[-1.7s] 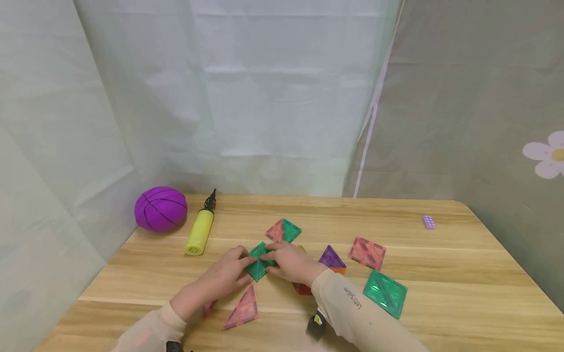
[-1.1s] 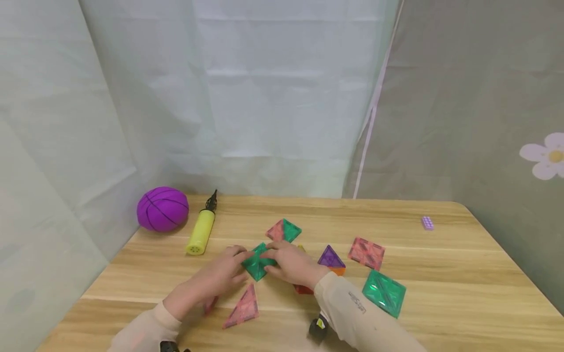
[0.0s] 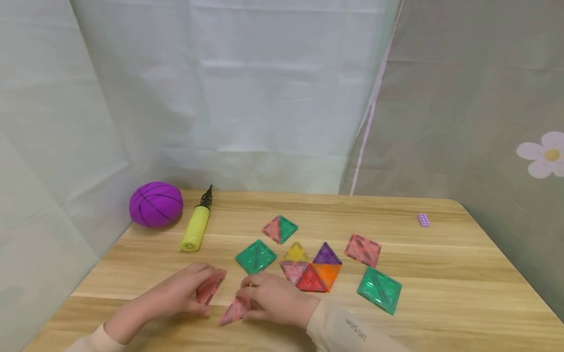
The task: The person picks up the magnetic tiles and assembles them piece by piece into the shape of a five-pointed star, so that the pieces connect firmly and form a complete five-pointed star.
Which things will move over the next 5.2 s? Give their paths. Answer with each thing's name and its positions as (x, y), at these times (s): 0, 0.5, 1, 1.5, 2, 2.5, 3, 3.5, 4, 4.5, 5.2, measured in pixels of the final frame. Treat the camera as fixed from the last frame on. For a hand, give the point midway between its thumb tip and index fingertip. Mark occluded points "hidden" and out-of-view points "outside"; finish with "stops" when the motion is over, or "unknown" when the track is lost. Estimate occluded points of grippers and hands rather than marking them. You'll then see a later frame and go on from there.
pink triangular magnetic tile: (209, 287) (209, 291) (210, 300) (223, 305) (240, 308) (256, 309) stops
pink triangular magnetic tile: (237, 309) (240, 311) (251, 311) (261, 308) (264, 311) (270, 310) (275, 307) stops
left hand: (209, 293) (207, 297) (207, 303) (223, 306) (238, 310) (253, 309) (258, 288) (277, 264) (281, 264) (287, 260) (284, 257)
right hand: (229, 309) (234, 309) (244, 308) (253, 306) (257, 309) (263, 309) (273, 298) (300, 265) (327, 258) stops

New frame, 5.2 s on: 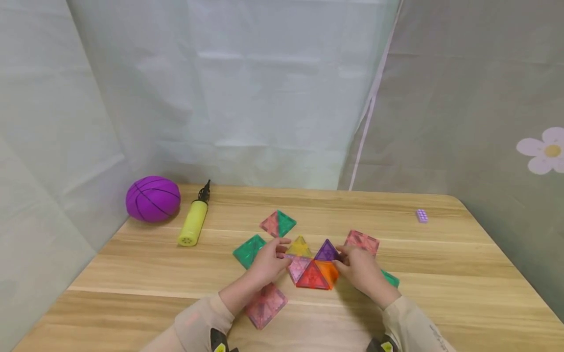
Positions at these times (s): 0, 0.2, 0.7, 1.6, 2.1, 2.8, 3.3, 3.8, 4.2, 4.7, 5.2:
left hand: (282, 252) (281, 253) (279, 251) (277, 250) (278, 253) (278, 243) (278, 242) (279, 244) (283, 248) (290, 252) (297, 257)
right hand: (325, 257) (326, 255) (327, 254) (327, 256) (327, 254) (330, 246) (331, 245) (332, 246) (329, 251) (325, 252) (320, 251)

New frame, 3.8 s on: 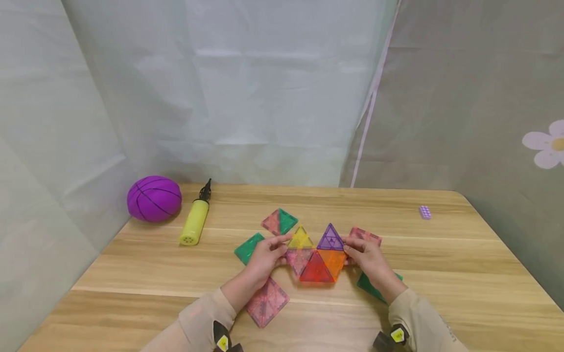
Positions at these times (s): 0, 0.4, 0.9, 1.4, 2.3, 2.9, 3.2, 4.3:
left hand: (280, 242) (284, 247) (291, 250) (298, 256) (298, 251) (297, 252) (296, 251) (272, 220)
right hand: (334, 244) (331, 249) (327, 251) (321, 249) (320, 250) (320, 252) (319, 251) (286, 214)

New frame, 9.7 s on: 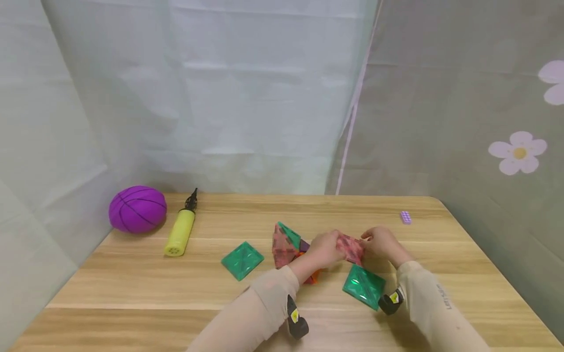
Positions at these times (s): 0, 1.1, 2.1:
pink magnetic tile pair: (352, 248) (352, 242) (322, 231)
left hand: (333, 247) (333, 232) (312, 217)
right hand: (351, 243) (355, 237) (328, 235)

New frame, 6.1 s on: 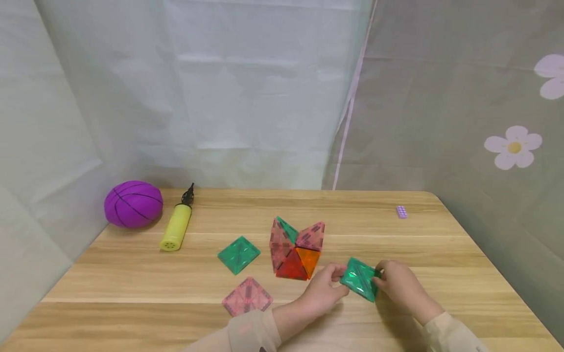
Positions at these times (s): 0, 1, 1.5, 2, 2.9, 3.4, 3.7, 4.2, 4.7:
green magnetic tile pair: (360, 280) (357, 273) (351, 266) (343, 262) (329, 263) (322, 264) stops
left hand: (340, 279) (332, 269) (327, 259) (318, 253) (315, 265) (308, 268) (309, 267) stops
right hand: (366, 278) (366, 266) (358, 257) (347, 253) (326, 251) (315, 253) (313, 250) (314, 248) (320, 239)

